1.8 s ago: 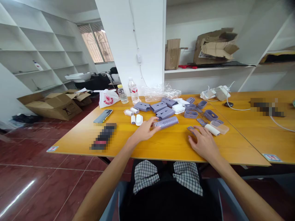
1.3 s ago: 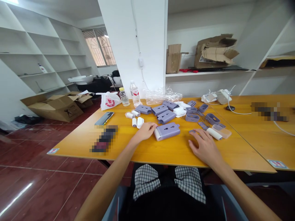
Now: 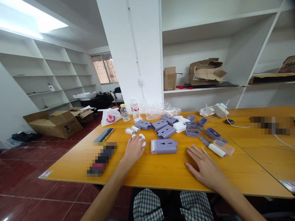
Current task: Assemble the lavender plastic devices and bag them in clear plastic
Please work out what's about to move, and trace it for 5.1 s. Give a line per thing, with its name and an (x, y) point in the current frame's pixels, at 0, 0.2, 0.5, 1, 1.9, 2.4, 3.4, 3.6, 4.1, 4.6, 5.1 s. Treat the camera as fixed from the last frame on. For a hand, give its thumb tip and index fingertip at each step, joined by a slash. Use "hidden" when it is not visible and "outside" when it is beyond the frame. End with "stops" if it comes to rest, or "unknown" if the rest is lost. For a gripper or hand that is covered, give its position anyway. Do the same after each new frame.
lavender plastic device body: (164, 146) (164, 146) (164, 146) (164, 146) (164, 146) (164, 146) (168, 154) (168, 154) (168, 153) (169, 154) (170, 154)
white oval brush: (142, 140) (146, 143) (144, 143) (161, 140) (169, 139) (170, 141) (172, 144) (171, 143) (172, 144) stops
left hand: (142, 146)/(145, 142) (145, 149)/(146, 149) (144, 146)/(144, 140) (161, 141)/(159, 133) (166, 141)/(164, 137) (165, 145)/(165, 138) (166, 148)/(166, 140) (166, 150)/(166, 140) (166, 156)/(168, 137) (167, 157)/(169, 138) (173, 155)/(174, 144)
right hand: (187, 163)/(185, 151) (188, 163)/(184, 152) (188, 162)/(183, 153) (169, 141)/(165, 136) (175, 139)/(174, 139) (180, 144)/(177, 143) (176, 150)/(173, 140) (176, 147)/(173, 139) (174, 149)/(171, 141) (174, 149)/(169, 142) (176, 161)/(171, 136)

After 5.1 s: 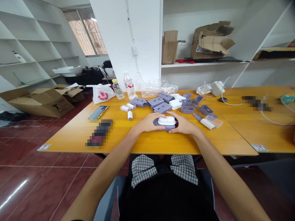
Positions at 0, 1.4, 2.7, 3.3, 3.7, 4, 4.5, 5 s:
left hand: (166, 128)/(167, 119) (164, 122)/(164, 124) (173, 125)/(175, 123) (173, 124)/(175, 121) (160, 136)/(160, 115) (160, 136)/(160, 117) (161, 136)/(158, 120) (161, 135)/(158, 120)
right hand: (168, 133)/(165, 113) (169, 134)/(166, 121) (169, 134)/(167, 114) (169, 134)/(167, 115) (167, 128)/(166, 119) (167, 127)/(166, 122) stops

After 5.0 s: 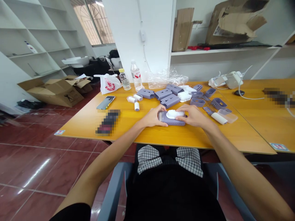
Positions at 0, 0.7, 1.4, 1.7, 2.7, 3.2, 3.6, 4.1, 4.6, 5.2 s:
lavender plastic device body: (172, 120) (174, 119) (174, 125) stops
white oval brush: (175, 114) (177, 113) (178, 119) (179, 122) (179, 120) (179, 119) (178, 119) (178, 119) (178, 119) (181, 116)
right hand: (175, 118)/(173, 114) (176, 111)/(178, 113) (188, 123)/(186, 121) (188, 127)/(186, 123) (183, 122)/(182, 118) (180, 122)/(179, 118) (179, 120)/(178, 123) (180, 120)/(179, 121) (179, 120)/(178, 122) (184, 116)/(182, 118)

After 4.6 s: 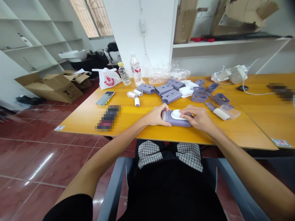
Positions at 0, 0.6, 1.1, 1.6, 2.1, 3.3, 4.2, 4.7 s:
right hand: (181, 115)/(179, 117) (185, 112)/(184, 114) (183, 111)/(183, 113) (181, 110)/(182, 111) (180, 111)/(182, 111) (178, 114)/(178, 116) (188, 122)/(186, 115) (185, 119)/(185, 116)

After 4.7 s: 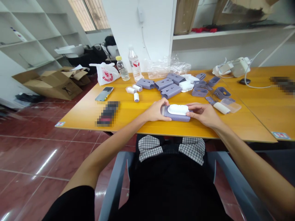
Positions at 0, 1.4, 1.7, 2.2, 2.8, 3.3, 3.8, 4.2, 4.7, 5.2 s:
lavender plastic device body: (176, 115) (174, 105) stops
white oval brush: (178, 110) (175, 100) stops
small flat lavender plate: hidden (209, 108) (209, 108) (209, 108) (204, 106) (190, 108) (191, 109) (191, 109) (191, 109) (186, 125)
metal coil spring: hidden (211, 101) (211, 101) (211, 101) (211, 101) (211, 101) (211, 101) (210, 101) (216, 109) (201, 115)
left hand: (171, 121)/(167, 107) (151, 115)/(151, 107) (151, 116)/(151, 107) (151, 116)/(151, 107) (151, 115)/(151, 107) (151, 116)/(150, 107) (151, 115)/(150, 105) (164, 121)/(167, 121) (194, 127)/(193, 114) (184, 124)/(184, 126)
right hand: (184, 114)/(184, 111) (188, 119)/(187, 108) (187, 119)/(187, 109) (187, 119)/(187, 109) (191, 116)/(195, 106) (196, 114)/(189, 110) (212, 98)/(215, 96) (214, 93)/(213, 89) (228, 91)/(233, 88) (205, 96)/(204, 94)

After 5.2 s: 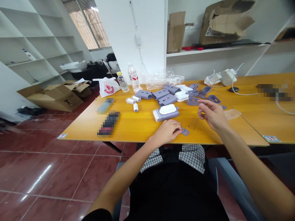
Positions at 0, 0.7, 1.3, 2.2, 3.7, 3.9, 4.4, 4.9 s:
small flat lavender plate: (184, 131) (176, 125) stops
metal coil spring: (194, 122) (189, 117) (191, 118) (192, 117) (188, 134) (191, 134) (196, 127) (194, 125)
left hand: (181, 131)/(182, 132) (178, 129)/(177, 123) (177, 129)/(176, 122) (178, 127)/(172, 120) (177, 127)/(169, 122) (177, 126)/(169, 122) (179, 124)/(168, 121) (180, 125)/(169, 123)
right hand: (198, 104)/(197, 102) (178, 124)/(181, 122) (178, 126)/(177, 122) (177, 125)/(175, 122) (178, 128)/(177, 122) (178, 127)/(176, 122) (178, 129)/(175, 123) (177, 126)/(176, 123)

